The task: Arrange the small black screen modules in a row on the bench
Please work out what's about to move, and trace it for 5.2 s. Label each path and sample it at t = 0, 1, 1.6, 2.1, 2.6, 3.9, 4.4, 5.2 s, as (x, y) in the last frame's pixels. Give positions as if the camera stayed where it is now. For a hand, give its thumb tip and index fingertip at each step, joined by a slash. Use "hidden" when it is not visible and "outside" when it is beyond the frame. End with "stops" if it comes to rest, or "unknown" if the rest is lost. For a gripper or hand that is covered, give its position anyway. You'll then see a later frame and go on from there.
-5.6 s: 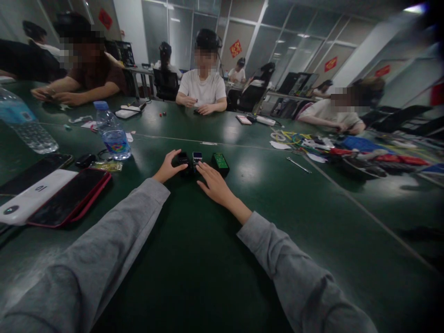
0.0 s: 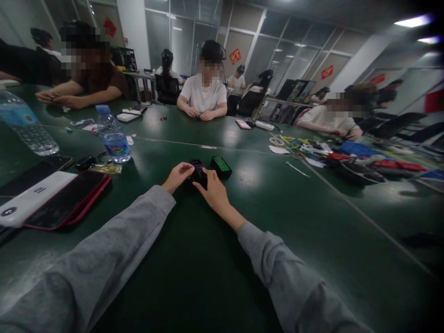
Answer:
black module cover shell: (198, 172) (196, 173) (194, 170) (192, 167) (192, 167) (186, 165) (186, 165) (190, 166)
black module cover shell: (221, 170) (221, 170) (221, 170) (221, 170) (221, 170) (211, 170) (216, 169) (215, 168)
circuit board with small screen: (222, 164) (222, 164) (222, 164) (222, 164) (222, 164) (213, 168) hidden hidden
left hand: (194, 169)/(191, 168) (199, 176)/(199, 167) (200, 182)/(197, 162) (197, 179)/(195, 161) (197, 179)/(193, 162) (191, 177)/(186, 159) (191, 177)/(186, 158) (195, 178)/(190, 159)
right hand: (196, 184)/(203, 170) (200, 186)/(200, 170) (202, 186)/(202, 170) (202, 186)/(199, 171) (205, 183)/(201, 171) (218, 180)/(216, 166) (218, 177)/(224, 165) (213, 178)/(213, 165)

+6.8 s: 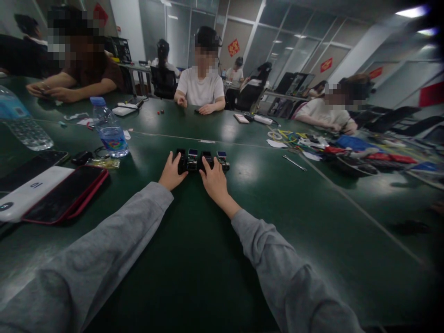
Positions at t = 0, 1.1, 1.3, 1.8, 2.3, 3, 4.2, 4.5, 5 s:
left hand: (186, 171)/(181, 153) (184, 161)/(185, 157) (177, 156)/(177, 154) (173, 152)/(171, 158) (165, 148)/(167, 162) (171, 151)/(171, 164) stops
right hand: (203, 170)/(204, 157) (215, 172)/(214, 157) (219, 170)/(219, 157) (221, 171)/(223, 162) (222, 172)/(223, 162) (223, 172)/(223, 164) (224, 165)/(237, 150) (222, 168)/(228, 158) (221, 168)/(227, 158)

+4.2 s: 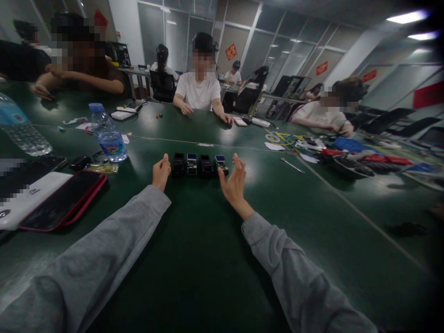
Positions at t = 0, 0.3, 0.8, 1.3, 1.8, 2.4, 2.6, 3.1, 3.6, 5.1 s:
circuit board with small screen: (221, 165) (222, 166) (221, 165) (222, 165) (221, 164) (220, 166) (220, 165) (221, 166) (221, 165) (256, 194)
right hand: (222, 170)/(235, 155) (220, 172)/(226, 162) (220, 172)/(225, 162) (220, 172)/(226, 161) (221, 172)/(225, 160) (219, 174)/(223, 161) (219, 174)/(224, 161) (219, 174)/(226, 161) (219, 174)/(225, 159) (256, 199)/(259, 185)

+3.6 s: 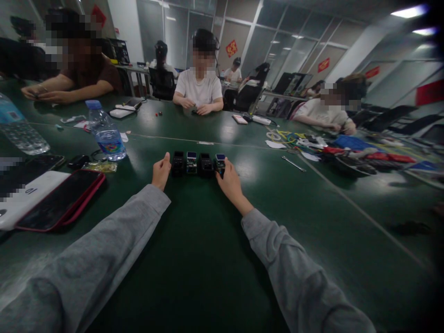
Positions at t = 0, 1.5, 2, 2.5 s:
circuit board with small screen: (221, 164) (256, 193) (303, 215) (385, 253)
right hand: (218, 172)/(225, 158) (256, 198)/(259, 183) unknown

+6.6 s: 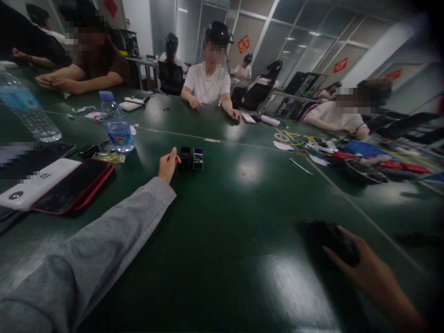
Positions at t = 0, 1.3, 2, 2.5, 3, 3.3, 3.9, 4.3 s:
black module cover shell: (185, 158) (185, 158) (184, 159) (186, 164) (188, 167) (189, 168) stops
circuit board with small screen: (198, 159) (203, 161) (209, 165) stops
black module cover shell: (339, 240) (199, 218) stops
left hand: (176, 147)/(179, 162) (181, 158)/(182, 151) (188, 161)/(182, 147) (186, 160)/(184, 153) stops
right hand: (319, 243)/(328, 222) (203, 177)/(202, 166) (209, 174)/(213, 160) (214, 174)/(216, 162) stops

